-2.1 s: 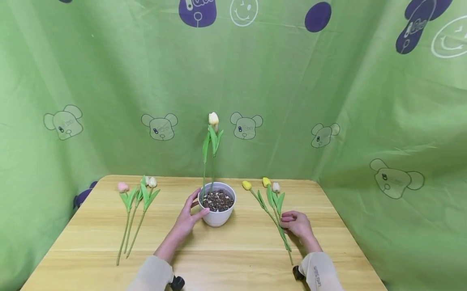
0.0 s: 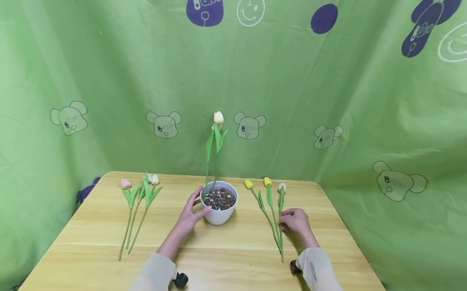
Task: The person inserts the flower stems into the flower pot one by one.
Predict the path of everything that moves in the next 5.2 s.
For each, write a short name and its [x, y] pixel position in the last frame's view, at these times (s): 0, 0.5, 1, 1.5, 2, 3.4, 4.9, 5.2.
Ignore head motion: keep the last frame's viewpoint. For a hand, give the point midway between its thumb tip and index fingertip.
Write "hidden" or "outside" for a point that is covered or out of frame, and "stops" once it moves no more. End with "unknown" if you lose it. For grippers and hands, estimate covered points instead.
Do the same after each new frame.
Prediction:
pale pink tulip: [281, 211] [284, 202] [279, 191] [271, 178] [259, 164] [243, 150] [225, 155] [223, 156]
right hand: [292, 217] [295, 207] [287, 196] [279, 186] [268, 172] [250, 158] [235, 162] [233, 163]

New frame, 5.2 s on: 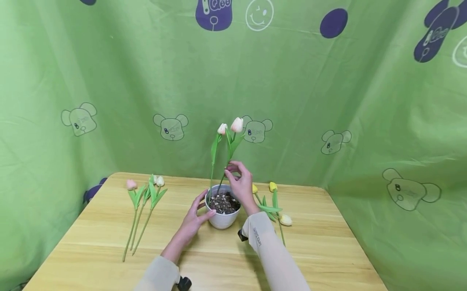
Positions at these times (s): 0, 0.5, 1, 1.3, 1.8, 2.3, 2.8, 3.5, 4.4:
pale pink tulip: [229, 159] [229, 159] [227, 158] [223, 160] [222, 161] [221, 162] [220, 162] [220, 162] [220, 158]
right hand: [238, 167] [238, 167] [235, 168] [232, 169] stops

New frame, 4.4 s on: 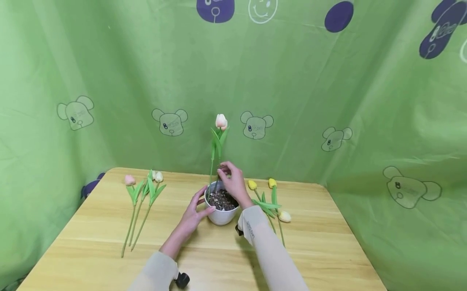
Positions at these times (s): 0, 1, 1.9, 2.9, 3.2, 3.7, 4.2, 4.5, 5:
cream tulip: [260, 203] [260, 203] [260, 203] [260, 203] [258, 204] [258, 204] [260, 202] [266, 204] [272, 209]
right hand: [230, 168] [234, 166] [265, 174] [265, 191] [261, 196] [261, 198] [265, 194] [270, 193] [280, 201]

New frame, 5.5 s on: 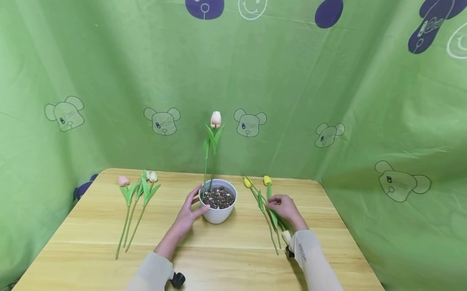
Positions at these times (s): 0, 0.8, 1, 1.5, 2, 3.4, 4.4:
cream tulip: [269, 207] [265, 211] [265, 208] [261, 206] [262, 207] [268, 211] [281, 198]
right hand: [279, 201] [278, 201] [280, 197] [274, 200] [275, 201] [284, 210] [295, 200]

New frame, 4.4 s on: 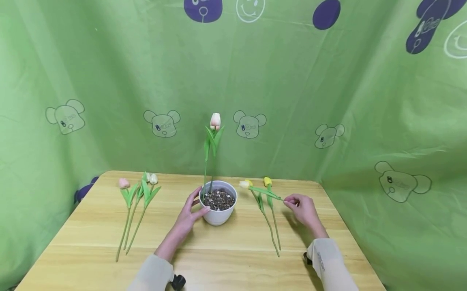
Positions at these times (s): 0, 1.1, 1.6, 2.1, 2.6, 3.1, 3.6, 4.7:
cream tulip: [281, 199] [279, 184] [276, 180] [269, 176] [255, 155] [238, 152] [231, 155] [227, 159]
right hand: [295, 201] [291, 190] [286, 186] [278, 182] [262, 163] [246, 158] [240, 159] [236, 165]

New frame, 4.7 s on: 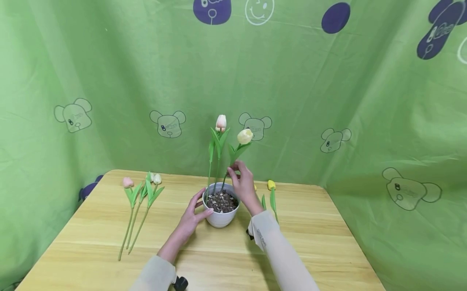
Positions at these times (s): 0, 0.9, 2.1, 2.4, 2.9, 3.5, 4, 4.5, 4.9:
right hand: [240, 167] [238, 168] [237, 177] stops

